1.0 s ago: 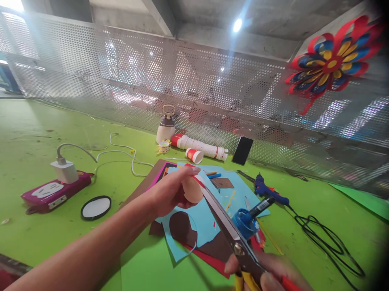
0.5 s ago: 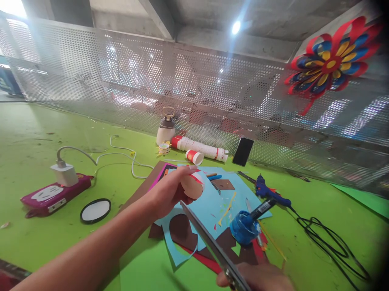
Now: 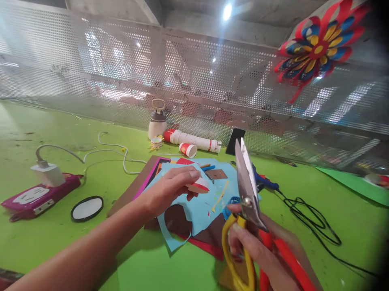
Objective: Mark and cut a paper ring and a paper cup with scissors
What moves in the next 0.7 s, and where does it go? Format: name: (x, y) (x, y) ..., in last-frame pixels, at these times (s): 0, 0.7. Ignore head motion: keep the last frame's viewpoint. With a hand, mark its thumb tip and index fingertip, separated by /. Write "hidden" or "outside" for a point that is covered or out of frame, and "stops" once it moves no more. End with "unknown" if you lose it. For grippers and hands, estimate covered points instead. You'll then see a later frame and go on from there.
cut-off paper cup bottom: (198, 185) (214, 205)
left hand: (200, 174)/(199, 192) (222, 205)/(219, 206)

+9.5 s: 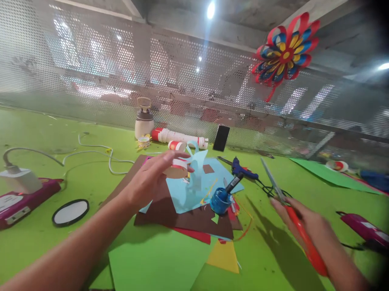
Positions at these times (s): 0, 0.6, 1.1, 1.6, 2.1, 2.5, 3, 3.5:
large scissors with red and yellow handles: (286, 204) (276, 212) (265, 221) stops
cut-off paper cup bottom: (178, 168) (180, 177) (144, 152) (131, 143) (175, 204) (167, 194) (169, 190) (182, 164)
light blue paper sheet with round cutout: (190, 186) (190, 186) (180, 192) (176, 207) (191, 218) (188, 217) stops
blue round holder with black marker: (221, 200) (221, 200) (221, 200) (221, 200) (221, 200) (223, 201) (198, 195) (203, 199)
left hand: (177, 155)/(190, 159) (185, 162)/(192, 168) (154, 135)/(161, 150) (143, 132)/(145, 142) (193, 193)/(186, 205) (178, 182)/(181, 192) (175, 173)/(180, 184) (183, 145)/(194, 157)
right hand: (269, 204)/(270, 203) (209, 207)/(209, 179) (188, 214)/(185, 204) (186, 241)/(182, 227) (213, 243)/(205, 227) (221, 198)/(223, 191) (194, 190)/(196, 182) (224, 191)/(223, 181)

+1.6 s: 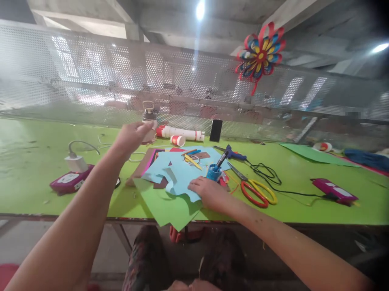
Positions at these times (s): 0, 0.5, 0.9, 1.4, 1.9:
cut-off paper cup bottom: (149, 132) (180, 172) (174, 169) (175, 166) (182, 142)
light blue paper sheet with round cutout: (181, 175) (192, 180) stops
blue round holder with black marker: (214, 173) (214, 173) (215, 173) (196, 166) (197, 162)
left hand: (156, 123)/(157, 131) (192, 164)/(188, 174) (181, 159)/(184, 168) (178, 154)/(183, 163) (182, 129)/(190, 139)
right hand: (190, 200)/(186, 192) (209, 199)/(203, 189) (215, 174)/(217, 169) (194, 169)/(195, 164) (216, 167)/(216, 161)

